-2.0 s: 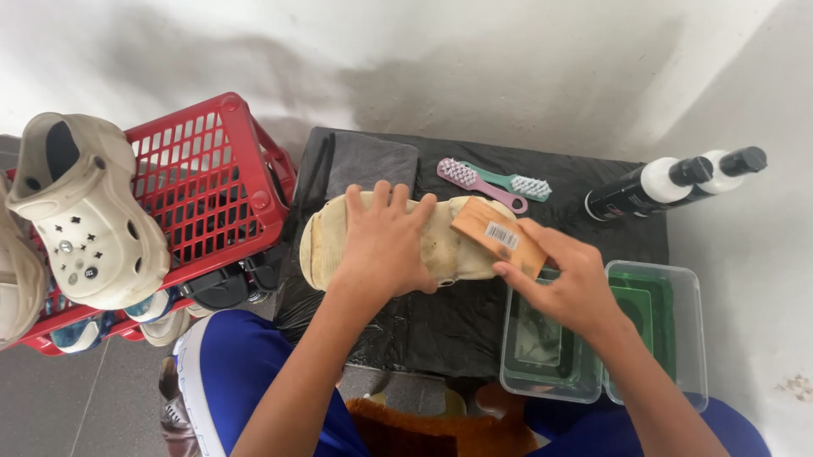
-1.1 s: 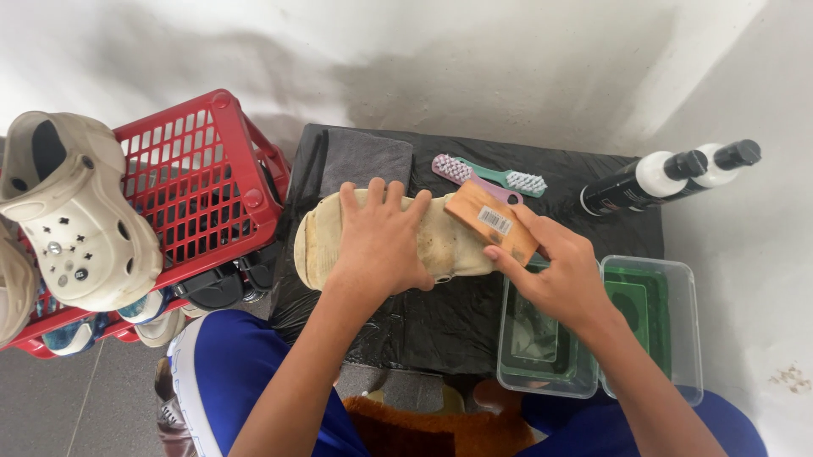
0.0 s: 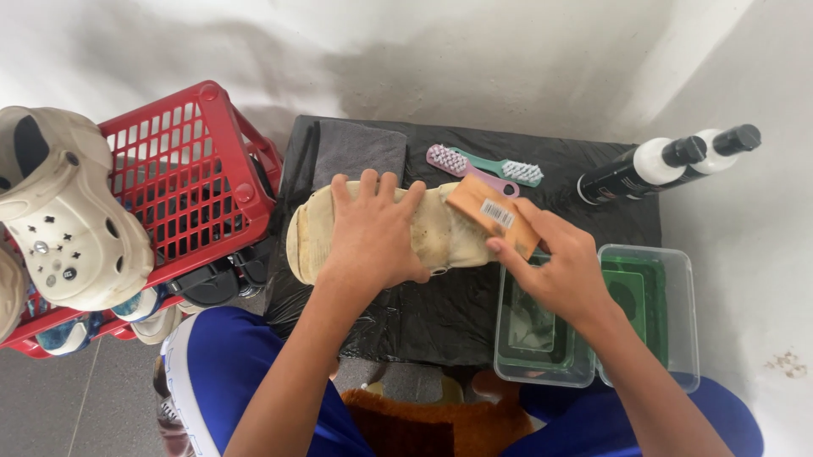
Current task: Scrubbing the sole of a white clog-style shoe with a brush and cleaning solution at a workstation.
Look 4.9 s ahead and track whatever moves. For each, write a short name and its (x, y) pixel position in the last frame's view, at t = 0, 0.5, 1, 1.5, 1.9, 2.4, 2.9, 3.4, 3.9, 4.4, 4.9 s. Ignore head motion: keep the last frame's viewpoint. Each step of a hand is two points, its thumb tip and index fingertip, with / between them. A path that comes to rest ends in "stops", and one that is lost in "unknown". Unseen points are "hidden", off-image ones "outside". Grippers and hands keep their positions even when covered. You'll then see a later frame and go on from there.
wooden scrub brush with barcode: (494, 216) (488, 235) (490, 232) (501, 213) (494, 225) (495, 223) (497, 218) (483, 234) (495, 216) (482, 231) (472, 240)
right hand: (488, 247)/(513, 203) (490, 266)/(510, 216) (487, 265)/(511, 215) (493, 240)/(519, 199) (491, 257)/(513, 210) (491, 254)/(514, 209) (489, 248)/(514, 202) (479, 266)/(502, 218) (481, 244)/(515, 206) (470, 251)/(505, 215) (462, 267)/(493, 231)

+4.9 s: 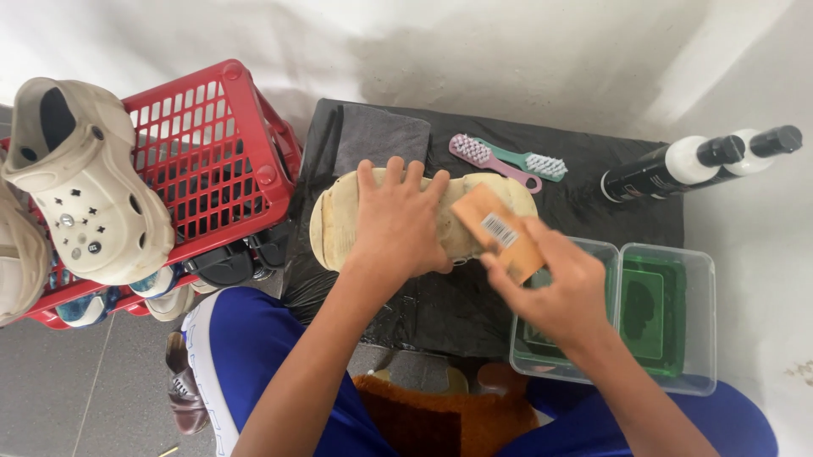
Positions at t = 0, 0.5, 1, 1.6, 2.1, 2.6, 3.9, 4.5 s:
wooden scrub brush with barcode: (498, 231) (519, 215) (502, 235) (503, 230) (511, 221) (490, 235) (493, 224) (509, 220)
left hand: (444, 267)/(442, 183) (446, 267)/(442, 183) (443, 270)/(442, 184) (442, 269)/(441, 183) (443, 267)/(442, 181) (442, 267)/(441, 181) (436, 268)/(438, 181) (439, 272)/(416, 179)
right hand: (486, 258)/(521, 223) (504, 233)/(539, 203) (494, 264)/(523, 221) (487, 257)/(527, 219) (498, 242)/(536, 207) (480, 260)/(515, 221) (487, 251)/(521, 212) (499, 238)/(533, 205)

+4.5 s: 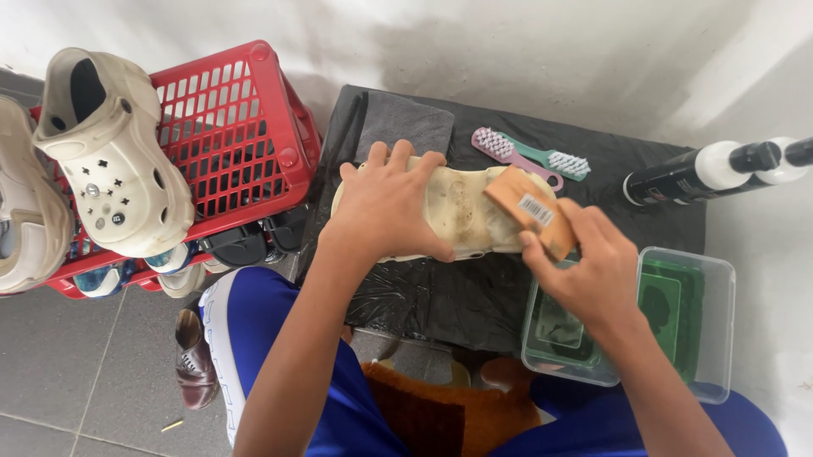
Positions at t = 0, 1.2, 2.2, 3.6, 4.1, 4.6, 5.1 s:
wooden scrub brush with barcode: (532, 212) (528, 234) (573, 214) (578, 222) (563, 227) (546, 234) (565, 223)
right hand: (521, 230)/(558, 199) (515, 262)/(551, 222) (553, 236)/(601, 210) (549, 245)/(602, 225) (526, 253)/(579, 228) (514, 260)/(565, 233) (523, 249)/(572, 224)

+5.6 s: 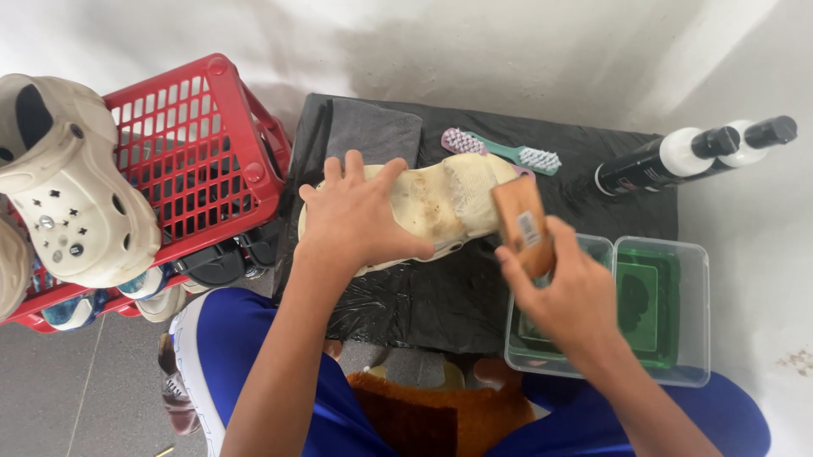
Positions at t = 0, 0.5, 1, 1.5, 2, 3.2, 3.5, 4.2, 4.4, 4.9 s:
dirty off-white clog: (409, 213) (411, 213) (411, 213) (411, 214) (411, 214) (411, 213) (411, 214) (409, 214) (410, 216) (412, 235)
wooden scrub brush with barcode: (523, 225) (517, 227) (523, 222) (488, 239) (525, 219) (538, 220) (522, 230) (518, 229) (538, 223) (549, 204)
left hand: (445, 257)/(402, 171) (444, 257)/(400, 171) (446, 257)/(400, 170) (441, 258)/(400, 171) (443, 260)/(400, 173) (448, 257)/(401, 173) (433, 254)/(402, 173) (444, 256)/(398, 171) (443, 260)/(397, 172) (419, 308)/(373, 196)
right hand: (492, 257)/(540, 223) (481, 260)/(536, 224) (498, 251)/(546, 214) (470, 269)/(511, 227) (505, 244)/(546, 205) (508, 249)/(560, 212) (502, 259)/(544, 227) (488, 261)/(535, 217) (513, 252)/(553, 217) (527, 225)/(564, 192)

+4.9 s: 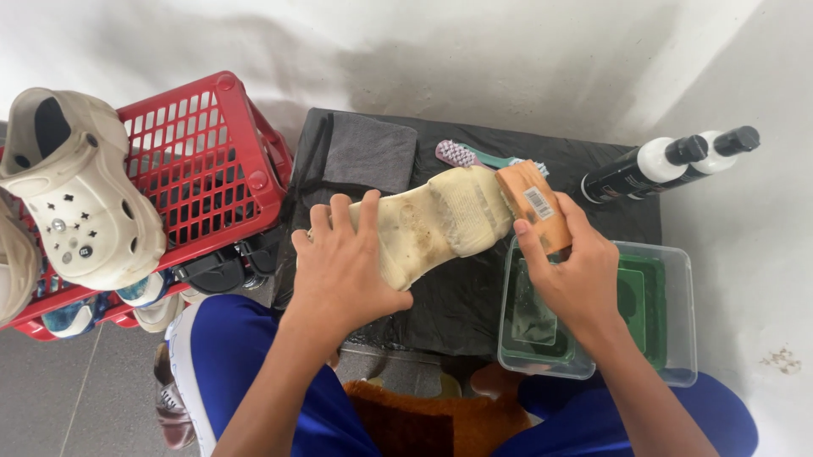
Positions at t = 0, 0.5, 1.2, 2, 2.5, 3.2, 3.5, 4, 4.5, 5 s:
dirty off-white clog: (408, 235) (413, 249) (414, 256) (414, 250) stops
wooden scrub brush with barcode: (535, 206) (502, 213) (497, 212) (452, 244) (466, 229) (457, 241) (462, 236) (471, 228) (477, 226) (498, 206)
left hand: (414, 305)/(372, 199) (408, 318)/(382, 220) (424, 320)/(393, 225) (421, 312)/(389, 221) (421, 309)/(387, 217) (425, 309)/(383, 219) (421, 311)/(382, 218) (423, 311)/(383, 217) stops
right hand: (514, 224)/(548, 195) (486, 237)/(521, 202) (487, 237)/(521, 198) (444, 266)/(476, 225) (452, 259)/(485, 213) (447, 270)/(476, 224) (448, 269)/(475, 219) (458, 255)/(481, 210) (465, 260)/(497, 212) (487, 236)/(508, 190)

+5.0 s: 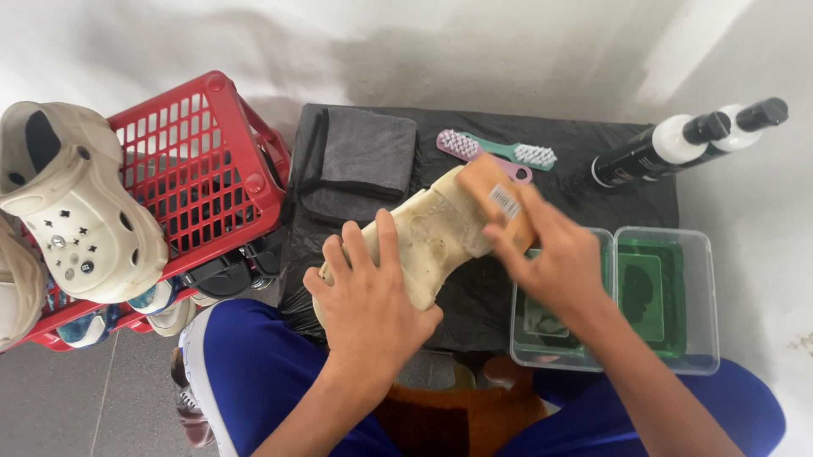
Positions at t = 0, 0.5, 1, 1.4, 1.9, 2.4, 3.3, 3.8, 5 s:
wooden scrub brush with barcode: (499, 202) (488, 220) (507, 200) (512, 197) (494, 221) (510, 201) (505, 200) (483, 218) (494, 193)
right hand: (490, 235)/(510, 184) (474, 256)/(501, 201) (496, 233)/(524, 187) (501, 228)/(528, 182) (485, 256)/(508, 204) (499, 232)/(530, 190) (495, 230)/(517, 176) (471, 252)/(499, 195) (485, 226)/(511, 169)

